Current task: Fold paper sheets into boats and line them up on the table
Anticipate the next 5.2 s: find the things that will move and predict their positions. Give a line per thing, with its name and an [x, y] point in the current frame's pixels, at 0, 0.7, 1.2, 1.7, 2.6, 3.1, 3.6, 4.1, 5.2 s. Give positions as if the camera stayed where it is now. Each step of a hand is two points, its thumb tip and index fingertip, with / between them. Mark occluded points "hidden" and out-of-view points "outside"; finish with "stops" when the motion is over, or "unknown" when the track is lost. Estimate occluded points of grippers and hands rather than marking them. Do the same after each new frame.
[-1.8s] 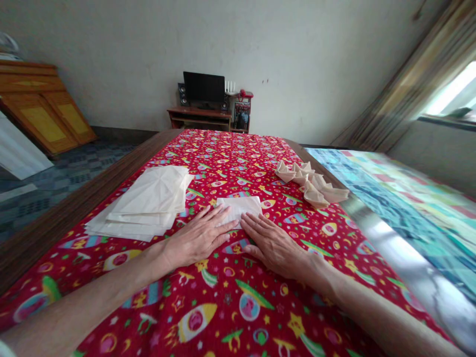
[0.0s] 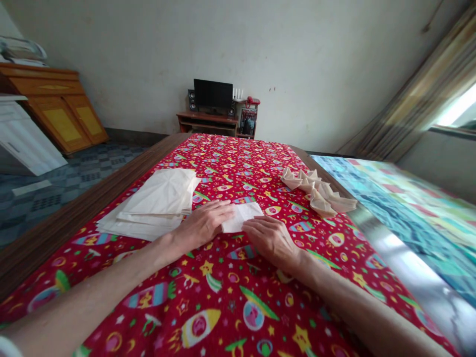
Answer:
left hand: [226, 222]/[237, 216] [238, 236]/[236, 236] [233, 234]/[236, 235] [230, 219]/[229, 224] [227, 211]/[228, 201] [248, 239]/[255, 221] unknown
right hand: [247, 234]/[242, 235] [260, 237]/[254, 237] [264, 239]/[256, 240] [261, 222]/[265, 233] [256, 214]/[261, 222] [256, 213]/[261, 222] [257, 212]/[261, 220] [257, 213]/[261, 221] [250, 237]/[250, 214]

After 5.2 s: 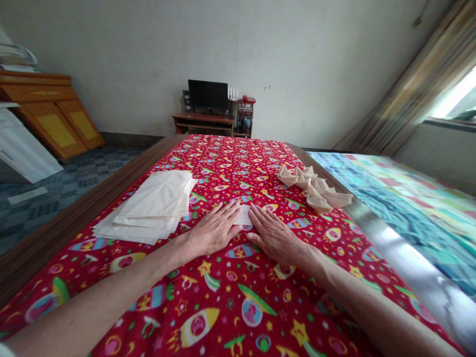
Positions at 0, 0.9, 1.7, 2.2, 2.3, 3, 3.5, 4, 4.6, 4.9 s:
left hand: [241, 228]/[242, 211] [226, 236]/[231, 225] [223, 223]/[233, 215] [240, 236]/[247, 229] [241, 239]/[244, 237] [238, 226]/[234, 232] stops
right hand: [247, 235]/[248, 212] [253, 233]/[255, 227] [259, 221]/[263, 226] [254, 230]/[257, 236] [253, 232]/[255, 238] [261, 246]/[256, 244] [260, 247]/[255, 244] [259, 245]/[256, 241] [261, 245]/[257, 242] [259, 245]/[259, 246]

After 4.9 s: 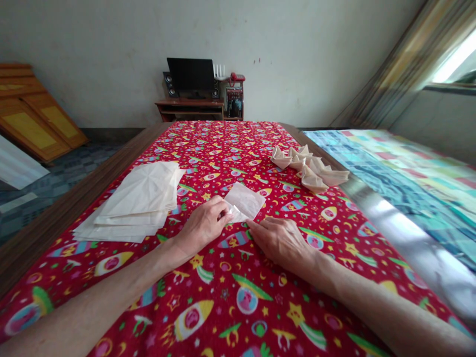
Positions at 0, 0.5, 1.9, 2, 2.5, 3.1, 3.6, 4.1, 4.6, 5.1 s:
white paper sheet: [242, 203] [242, 203] [239, 204] [239, 204] [238, 205] [239, 202] [241, 207] [236, 217] stops
left hand: [231, 213]/[225, 219] [230, 213]/[224, 218] [230, 231]/[247, 221] [226, 233]/[245, 221] [199, 240]/[225, 226] [232, 228]/[243, 220] [222, 214]/[235, 211] [212, 237]/[233, 225] [214, 240]/[232, 228] [215, 240]/[235, 228]
right hand: [253, 232]/[253, 232] [254, 230]/[254, 232] [251, 230]/[249, 228] [251, 229]/[251, 229] [251, 230]/[252, 230] [260, 212]/[256, 210] [261, 217]/[257, 220] [246, 241]/[242, 243] [243, 219]/[250, 227] [243, 219]/[252, 226]

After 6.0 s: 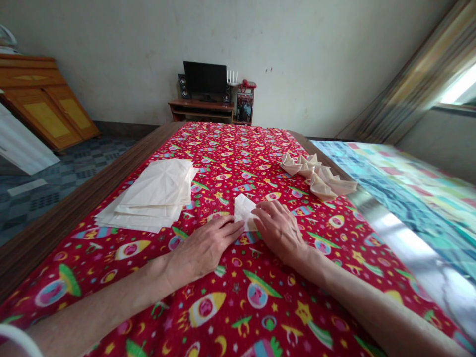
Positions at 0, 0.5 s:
right hand: [256, 221]/[252, 217] [259, 262]/[252, 229]

